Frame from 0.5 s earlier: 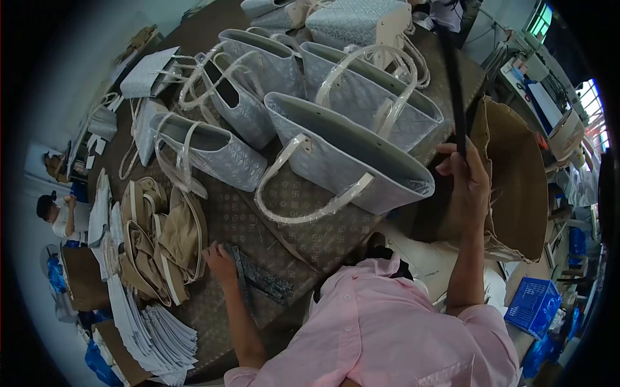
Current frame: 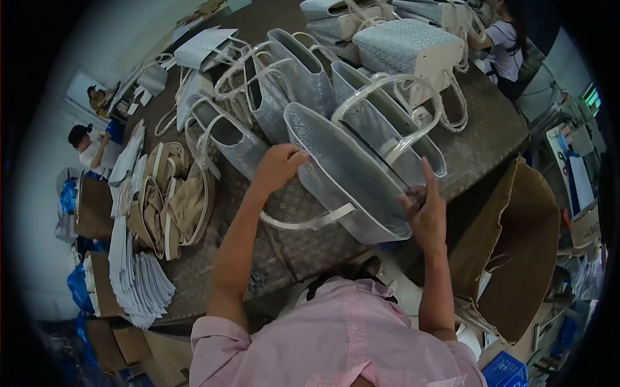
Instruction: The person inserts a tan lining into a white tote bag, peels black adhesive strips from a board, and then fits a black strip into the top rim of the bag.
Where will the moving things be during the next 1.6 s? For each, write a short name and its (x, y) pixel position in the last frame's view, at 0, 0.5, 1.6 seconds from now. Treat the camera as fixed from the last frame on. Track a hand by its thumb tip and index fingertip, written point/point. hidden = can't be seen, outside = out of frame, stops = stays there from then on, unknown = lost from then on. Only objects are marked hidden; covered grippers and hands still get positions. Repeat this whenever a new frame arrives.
white patterned tote bag: (344, 182) (286, 232) (277, 250)
long black strip: (378, 160) hidden (279, 208)
left hand: (304, 159)/(297, 166) (264, 251)/(263, 250) (234, 226)/(233, 215)
right hand: (402, 201)/(424, 161) (352, 170)/(347, 151) (335, 196)/(331, 187)

